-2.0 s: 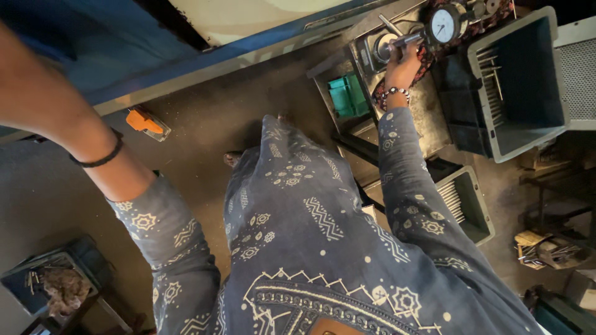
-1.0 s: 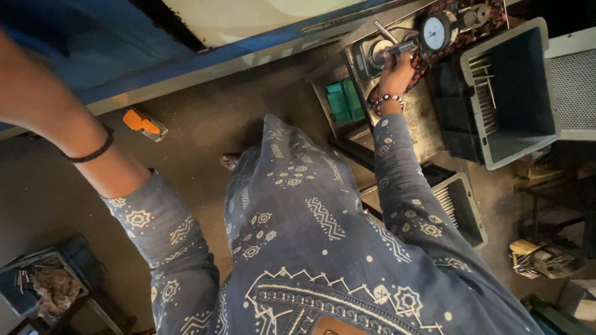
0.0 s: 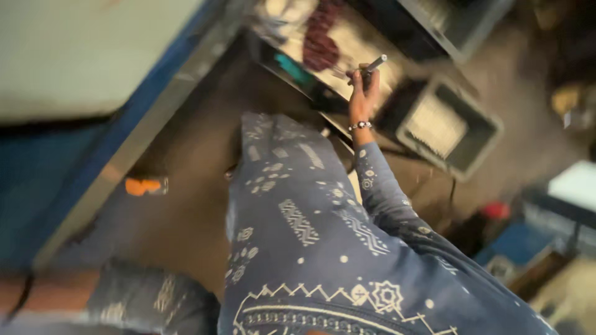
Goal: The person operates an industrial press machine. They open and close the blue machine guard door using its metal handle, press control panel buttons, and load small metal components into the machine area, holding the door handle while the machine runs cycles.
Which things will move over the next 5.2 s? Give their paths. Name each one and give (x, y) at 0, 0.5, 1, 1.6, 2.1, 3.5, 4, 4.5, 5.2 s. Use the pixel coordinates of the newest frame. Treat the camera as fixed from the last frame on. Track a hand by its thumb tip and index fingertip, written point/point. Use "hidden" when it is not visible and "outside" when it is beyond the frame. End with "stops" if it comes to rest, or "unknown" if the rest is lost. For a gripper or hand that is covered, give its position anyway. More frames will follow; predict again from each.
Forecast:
machined steel rod: (369, 69) (427, 110) hidden hidden hidden hidden hidden hidden hidden
right hand: (357, 67)/(364, 62) (427, 109)/(435, 103) (374, 92)/(387, 79) (174, 312)/(165, 318) outside outside outside outside outside

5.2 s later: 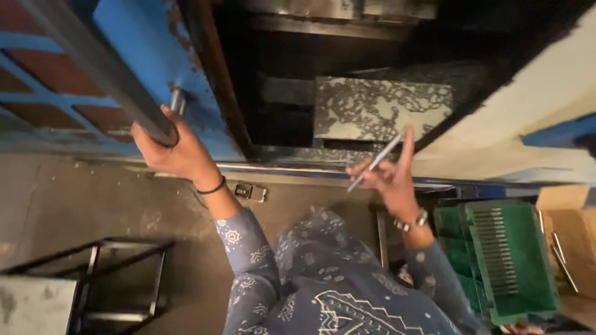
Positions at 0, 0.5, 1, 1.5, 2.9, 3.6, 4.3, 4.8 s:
plain steel rod: (375, 162) (282, 60) hidden hidden hidden hidden hidden hidden
machined steel rod: hidden hidden hidden hidden hidden (390, 157) outside (457, 245)
chipped blue guard door with handle: (107, 79) (71, 91) (87, 77) (102, 71) (88, 23) (97, 81) (174, 78) (235, 76)
left hand: (165, 108)/(149, 113) (169, 120)/(160, 123) (171, 137)/(158, 138) (185, 143)/(168, 149) (182, 109)/(162, 109) (154, 99)/(130, 109) unknown
right hand: (366, 173)/(410, 132) (284, 22)/(284, 21) outside (199, 5)/(191, 10) outside/(211, 8) (399, 153)/(397, 171) outside (449, 241)/(451, 250)

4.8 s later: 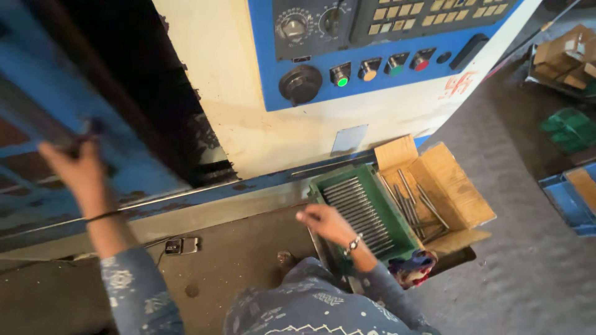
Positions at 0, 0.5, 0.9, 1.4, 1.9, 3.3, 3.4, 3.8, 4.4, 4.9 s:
machined steel rod: (309, 217) (297, 307) (332, 325) outside (368, 321) (363, 306) (366, 303) (361, 307) (364, 311) (404, 302)
small flat metal gauge: hidden hidden hidden (358, 288) (346, 288) (359, 280) (357, 282) (351, 281) (360, 281) (356, 271)
chipped blue guard door with handle: (56, 130) (104, 126) stops
left hand: (92, 134)/(35, 132) (253, 272)/(253, 264) (291, 313)/(289, 306) (345, 309)/(362, 293) (345, 295)/(349, 288) (356, 286)/(365, 272) (355, 287)/(363, 273) (351, 286)/(358, 275) (356, 288)/(367, 274) (352, 277)/(349, 267)
right hand: (298, 216)/(309, 224) (287, 306)/(295, 304) (326, 326)/(331, 327) outside (368, 308)/(364, 324) (361, 279)/(358, 287) (365, 276)/(361, 285) (354, 280)/(351, 292) (372, 277)/(361, 294) (412, 286)/(403, 285)

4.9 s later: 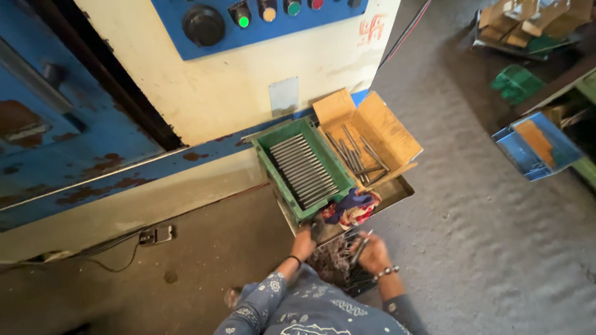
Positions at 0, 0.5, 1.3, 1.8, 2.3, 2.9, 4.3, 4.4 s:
machined steel rod: (360, 248) (311, 263) outside outside outside hidden hidden hidden
left hand: (313, 233)/(311, 226) (295, 240)/(302, 236) outside outside outside unknown
right hand: (366, 232)/(359, 233) (304, 257)/(300, 260) outside outside outside unknown

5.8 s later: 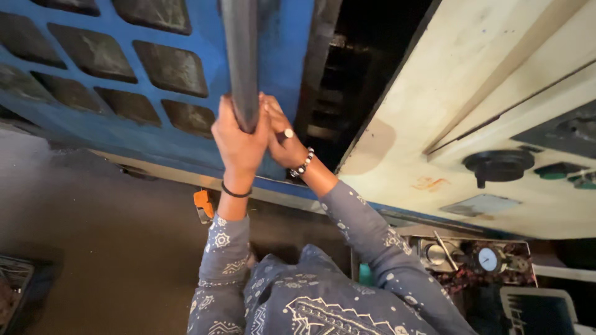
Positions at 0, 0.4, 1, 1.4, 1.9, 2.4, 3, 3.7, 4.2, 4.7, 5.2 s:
machined steel rod: (283, 138) (243, 139) (248, 152) (275, 156) (299, 162) (309, 166) (307, 165) (307, 166) (307, 166) (308, 167) (303, 164)
blue windowed guard door with handle: (163, 74) (142, 51) (179, 79) (208, 82) (214, 67) (214, 75) (218, 73) (223, 73) (219, 77) (222, 83) (221, 78)
left hand: (264, 103)/(248, 97) (229, 104)/(207, 96) (240, 116)/(224, 99) (278, 122)/(259, 106) (306, 127)/(289, 118) (313, 127)/(303, 120) (318, 130)/(308, 118) (313, 133)/(303, 119) (311, 135)/(303, 121) (310, 137)/(303, 126) (307, 134)/(298, 122)
right hand: (263, 125)/(256, 105) (228, 126)/(217, 112) (236, 131)/(227, 102) (265, 136)/(258, 113) (292, 141)/(281, 122) (303, 146)/(290, 125) (302, 145)/(289, 128) (299, 145)/(292, 123) (300, 146)/(293, 124) (302, 146)/(291, 127) (295, 146)/(290, 122)

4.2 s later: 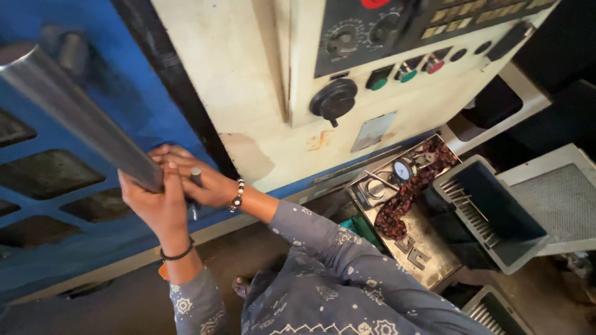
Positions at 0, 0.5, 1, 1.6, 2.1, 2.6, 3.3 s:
machined steel rod: (195, 191) (195, 191) (192, 191) (210, 152) (207, 149) (218, 155) (219, 155)
blue windowed guard door with handle: (84, 154) (88, 157) (93, 156) (75, 195) (120, 180) (106, 164) (106, 161)
left hand: (169, 164)/(150, 156) (169, 165)/(154, 160) (166, 165)/(149, 160) (162, 144)/(145, 149) (160, 146)/(139, 155) (160, 142)/(140, 153) (160, 141)/(137, 154)
right hand: (173, 178)/(151, 162) (173, 177)/(151, 166) (171, 180)/(151, 161) (187, 157)/(171, 139) (182, 161)/(164, 146) (181, 146)/(160, 145) (184, 131)/(163, 143)

